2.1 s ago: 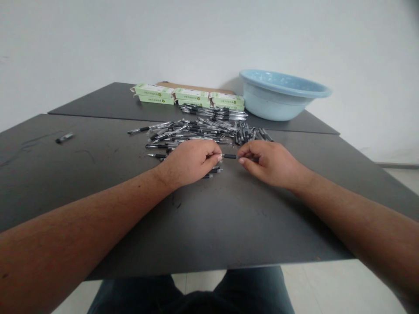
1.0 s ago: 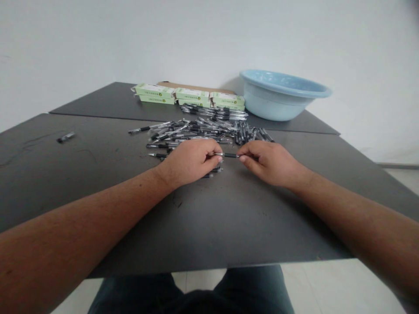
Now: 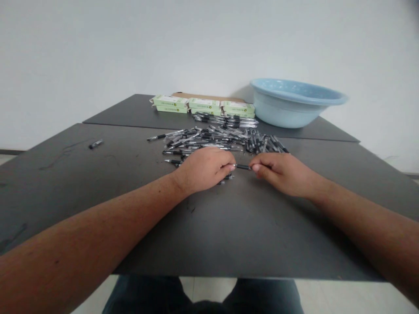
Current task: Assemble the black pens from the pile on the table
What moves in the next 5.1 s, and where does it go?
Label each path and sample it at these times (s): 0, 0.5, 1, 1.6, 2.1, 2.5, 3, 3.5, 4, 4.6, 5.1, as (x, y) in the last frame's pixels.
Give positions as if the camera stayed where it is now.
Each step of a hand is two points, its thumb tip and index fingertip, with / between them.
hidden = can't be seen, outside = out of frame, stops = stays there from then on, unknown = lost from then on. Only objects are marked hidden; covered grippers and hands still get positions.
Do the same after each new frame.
black gel pen: (250, 167) (251, 166) (251, 168) (253, 170) (252, 169) (252, 170) (255, 164) (261, 151) stops
left hand: (234, 168)/(232, 169) (234, 165)/(231, 167) (235, 167)/(231, 169) (236, 169)/(232, 170) (236, 169)/(231, 170) (236, 170)/(231, 171) (221, 153)/(223, 152) (196, 138)/(201, 136) (189, 140)/(198, 137) (188, 147)/(195, 145) (189, 149)/(192, 149)
right hand: (253, 168)/(251, 173) (255, 168)/(250, 168) (255, 170)/(250, 172) (253, 173)/(250, 173) (254, 172)/(250, 172) (254, 173)/(249, 173) (256, 168)/(253, 167) (262, 154)/(260, 154) stops

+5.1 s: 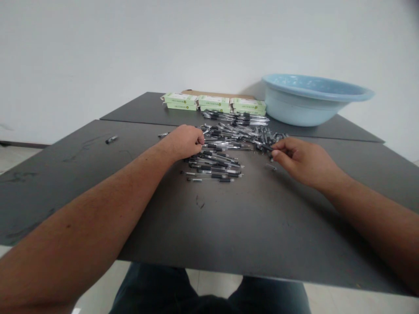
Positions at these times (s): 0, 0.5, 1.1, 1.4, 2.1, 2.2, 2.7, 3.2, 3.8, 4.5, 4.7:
clear pen barrel with black grip: (212, 181) (212, 181) (212, 181) (212, 181) (212, 181) (212, 181) (212, 181) (211, 193) (213, 199) (215, 208) (216, 210)
thin pen ink refill: hidden hidden hidden (231, 147) (239, 151) stops
left hand: (199, 145)/(201, 145) (203, 142)/(206, 141) (212, 148)/(215, 145) (216, 151)/(220, 148) (226, 154)/(228, 152) (227, 153)/(230, 151) (221, 162)/(226, 165) (217, 166)/(221, 170) (261, 251)/(275, 194) (261, 220)/(264, 182) (230, 234)/(229, 190)

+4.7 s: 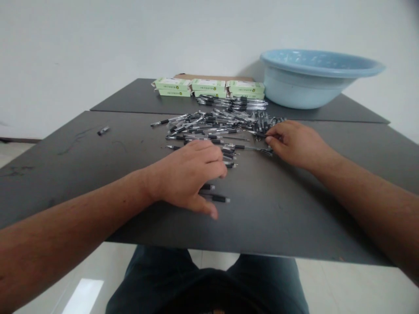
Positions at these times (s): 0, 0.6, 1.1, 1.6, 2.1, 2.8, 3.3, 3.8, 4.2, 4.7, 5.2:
black gel pen: (266, 137) (266, 139) (265, 140) (265, 141) (265, 142) (274, 133) (276, 127) (277, 122) (253, 105) (232, 108) (236, 111)
clear pen barrel with black grip: (209, 197) (220, 175) stops
left hand: (222, 219)/(222, 177) (225, 184)/(218, 168) (216, 180)/(213, 161) (217, 181)/(218, 154) (214, 171)/(212, 156) (217, 169)/(220, 147) (233, 170)/(234, 145) (238, 165)/(236, 143) (232, 159)/(225, 135) (230, 154)/(222, 134) (230, 157)/(222, 137)
right hand: (269, 139)/(267, 139) (267, 141)/(265, 141) (267, 144)/(265, 143) (267, 145)/(265, 144) (266, 144)/(266, 144) (274, 135)/(272, 136) (276, 130)/(274, 131) (276, 126)/(273, 126) (254, 111)/(253, 107) (228, 114)/(230, 116) (232, 116)/(234, 117)

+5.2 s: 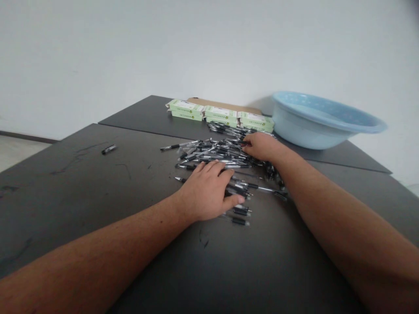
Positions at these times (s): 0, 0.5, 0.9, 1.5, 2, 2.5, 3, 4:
black gel pen: (247, 143) (247, 146) (245, 149) (241, 146) (241, 145) (239, 150) (226, 142) (225, 135)
right hand: (243, 148)/(244, 148) (242, 150)/(242, 152) (241, 155)/(239, 157) (241, 154)/(234, 155) (241, 153)/(235, 156) (240, 157)/(233, 160) (223, 146)/(222, 146) (224, 143)/(223, 142)

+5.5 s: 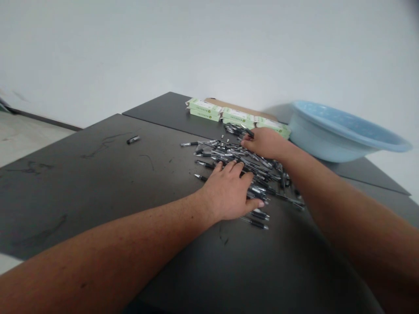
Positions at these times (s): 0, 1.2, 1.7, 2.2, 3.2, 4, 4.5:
black gel pen: (250, 134) (248, 135) (237, 136) (229, 134) (281, 151) (319, 208) (283, 148)
right hand: (243, 143)/(246, 146) (244, 142)/(244, 141) (236, 145)/(238, 144) (226, 142)/(229, 141) (268, 159)/(273, 162) (311, 212)/(305, 210) (273, 154)/(270, 155)

